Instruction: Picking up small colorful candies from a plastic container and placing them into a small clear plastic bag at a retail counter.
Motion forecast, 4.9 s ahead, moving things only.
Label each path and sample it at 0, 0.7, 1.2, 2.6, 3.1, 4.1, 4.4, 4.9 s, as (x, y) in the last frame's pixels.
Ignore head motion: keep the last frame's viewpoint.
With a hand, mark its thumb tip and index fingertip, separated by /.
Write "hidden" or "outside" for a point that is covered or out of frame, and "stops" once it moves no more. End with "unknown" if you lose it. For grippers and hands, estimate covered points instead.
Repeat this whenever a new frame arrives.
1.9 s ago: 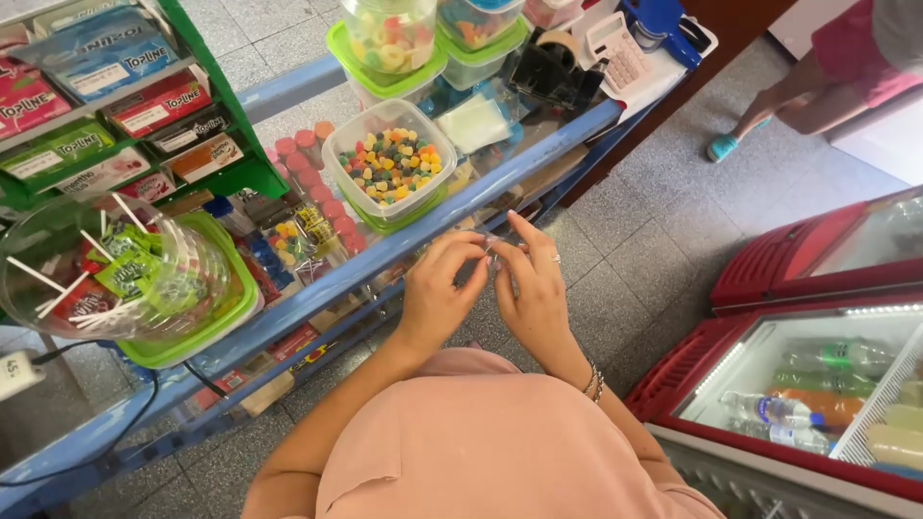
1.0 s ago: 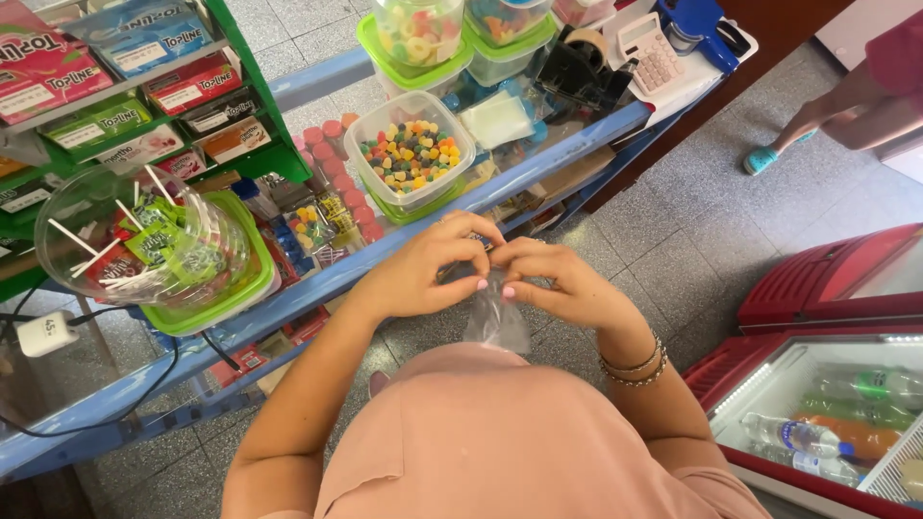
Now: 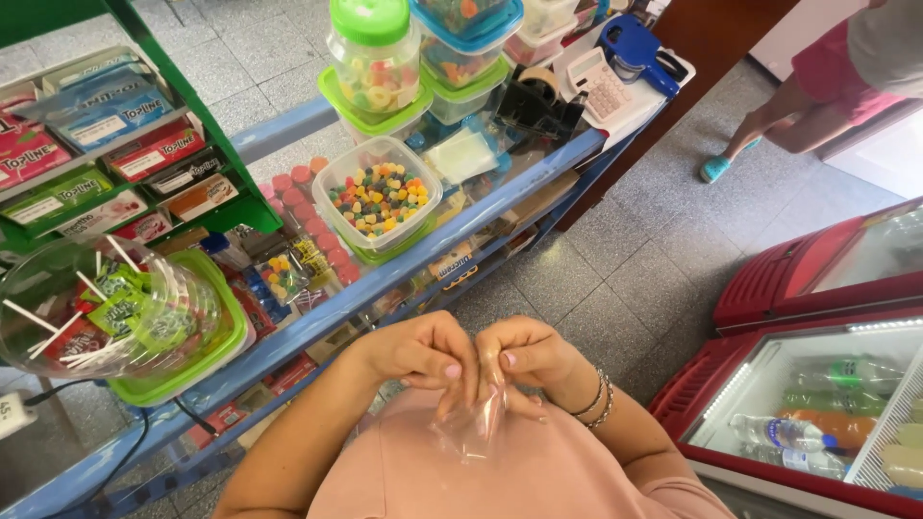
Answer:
small clear plastic bag: (477, 422) (474, 437) (494, 460) (499, 265) (467, 249) (366, 247) (374, 235) (373, 203)
left hand: (459, 375)/(468, 399) (426, 434)/(450, 461) (441, 464)/(469, 494) (506, 312)/(539, 230) (489, 276)/(496, 228) (399, 276)/(414, 238) (403, 265)/(412, 234) (408, 239)/(409, 208)
right hand: (506, 357)/(499, 389) (501, 412)/(483, 420) (522, 433)/(517, 459) (531, 268)/(521, 270) (476, 219)/(471, 216) (348, 214)/(343, 207) (348, 209)/(349, 201) (343, 153)/(331, 160)

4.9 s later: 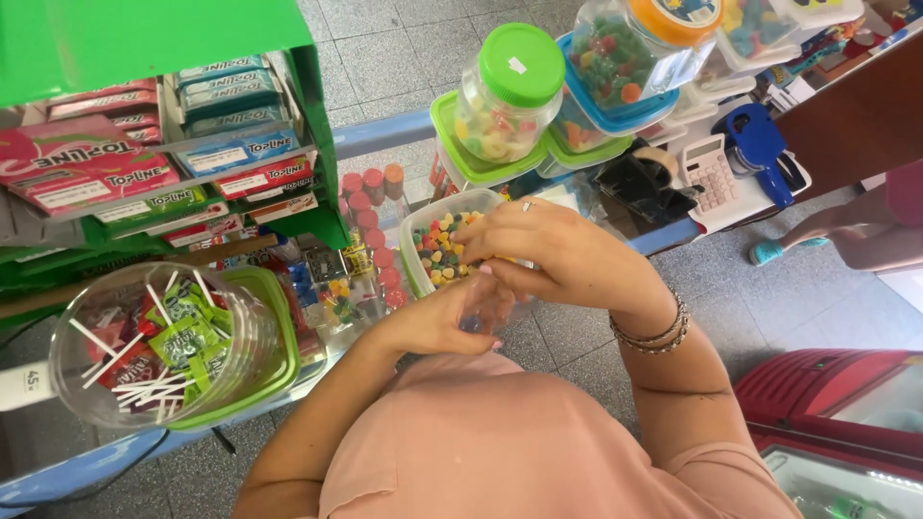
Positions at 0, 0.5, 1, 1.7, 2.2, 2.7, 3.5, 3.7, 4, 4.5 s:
small clear plastic bag: (485, 307) (395, 271) (390, 262) (404, 267) (455, 251) (415, 233) (466, 261) (473, 277) (477, 273) (425, 258)
left hand: (502, 341)/(513, 308) (432, 286)/(420, 245) (418, 267)/(396, 225) (432, 278)/(420, 229) (483, 278)/(470, 223) (446, 247)/(430, 201) (493, 276)/(473, 197) (498, 295)/(502, 223) (499, 295)/(502, 226) (447, 270)/(444, 213)
right hand: (480, 262)/(464, 265) (897, 252)/(859, 145) (493, 240)/(480, 231) (484, 249)/(469, 243) (476, 230)/(478, 235) (499, 238)/(499, 234) (471, 246)/(484, 248) (465, 266)/(476, 264) (492, 295)/(485, 256) (520, 232)/(511, 221)

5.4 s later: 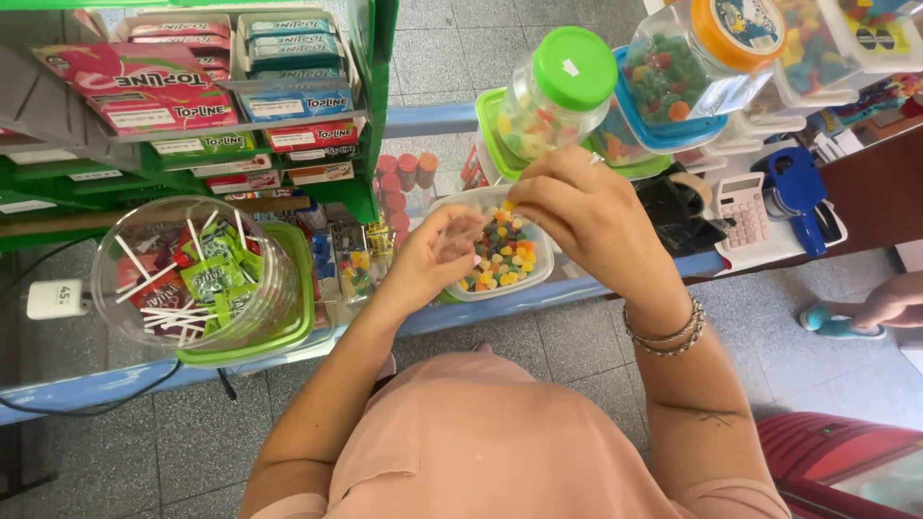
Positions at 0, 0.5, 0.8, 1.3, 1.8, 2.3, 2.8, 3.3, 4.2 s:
small clear plastic bag: (456, 241) (472, 242) (440, 234) (430, 230) (438, 234) (463, 239) (425, 232) stops
left hand: (478, 257)/(480, 211) (493, 263)/(493, 232) (469, 248)/(465, 214) (457, 242)/(452, 210) (462, 248)/(462, 215) (486, 265)/(485, 231) (451, 249)/(449, 212) stops
right hand: (513, 207)/(510, 203) (498, 219)/(493, 204) (509, 229)/(504, 226) (470, 248)/(465, 237) (479, 225)/(479, 218) (505, 205)/(492, 185) (484, 231)/(475, 224) (480, 226)/(473, 219) (466, 236)/(468, 231)

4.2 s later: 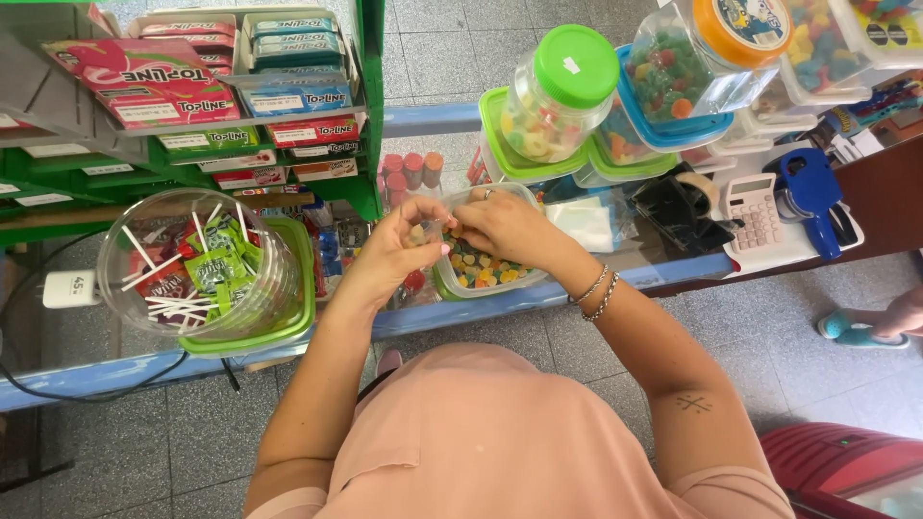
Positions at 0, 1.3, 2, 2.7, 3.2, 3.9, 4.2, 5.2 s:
small clear plastic bag: (423, 232) (425, 227) (415, 232) (414, 229) (438, 233) (475, 244) (462, 242) (438, 236)
left hand: (447, 251)/(446, 215) (450, 246)/(446, 212) (439, 250)/(439, 216) (439, 249)/(437, 213) (446, 234)/(469, 195) (497, 274)/(497, 223) (479, 272)/(489, 220) (459, 262)/(470, 213)
right hand: (465, 235)/(467, 231) (507, 204)/(497, 202) (473, 217)/(475, 216) (509, 204)/(506, 205) (478, 215)/(479, 215) (494, 215)/(484, 204) (527, 186)/(516, 175) (510, 232)/(501, 227)

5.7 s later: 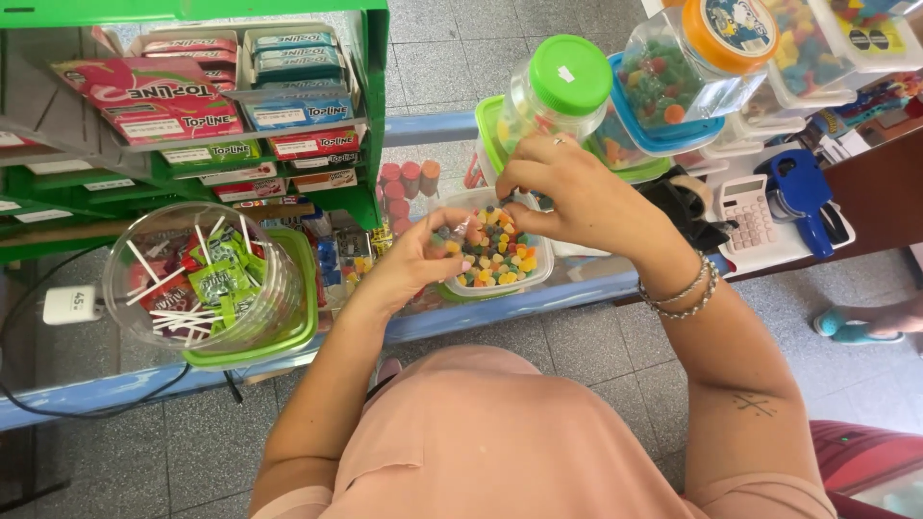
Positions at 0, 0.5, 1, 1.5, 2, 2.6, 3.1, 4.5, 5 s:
small clear plastic bag: (447, 241) (446, 241) (439, 247) (437, 243) (434, 242) (438, 242) (434, 247) (453, 246) (480, 250)
left hand: (468, 267)/(475, 222) (470, 265)/(476, 219) (465, 268)/(471, 224) (461, 263)/(470, 223) (456, 265)/(463, 223) (461, 264)/(470, 222) (462, 266)/(469, 224) (476, 267)/(485, 223) (495, 276)/(510, 236)
right hand: (506, 209)/(504, 198) (517, 221)/(518, 225) (506, 234)/(507, 228) (515, 243)/(508, 235) (515, 233)/(513, 228) (513, 236)/(511, 230) (512, 246)/(510, 233) (528, 230)/(523, 220) (507, 242)/(491, 211)

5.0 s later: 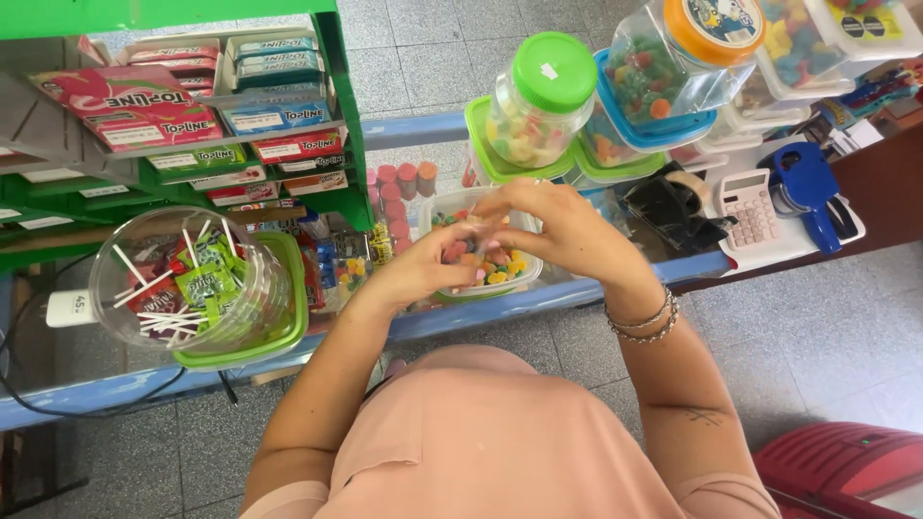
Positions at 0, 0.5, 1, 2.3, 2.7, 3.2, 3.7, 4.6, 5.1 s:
small clear plastic bag: (464, 248) (502, 229) (520, 229) (518, 229) (514, 230) (513, 230) (517, 229) (511, 226) (513, 238)
left hand: (482, 275)/(497, 234) (524, 245)/(521, 217) (532, 229)/(529, 202) (523, 237)/(522, 209) (519, 236)/(519, 207) (521, 237)/(521, 208) (523, 248)/(523, 197) (502, 243)/(507, 204) (493, 223)/(499, 210)
right hand: (489, 240)/(471, 209) (542, 205)/(547, 165) (531, 250)/(536, 209) (550, 227)/(532, 210) (536, 247)/(533, 215) (534, 246)/(533, 216) (540, 241)/(537, 214) (527, 243)/(528, 206) (536, 213)/(523, 212)

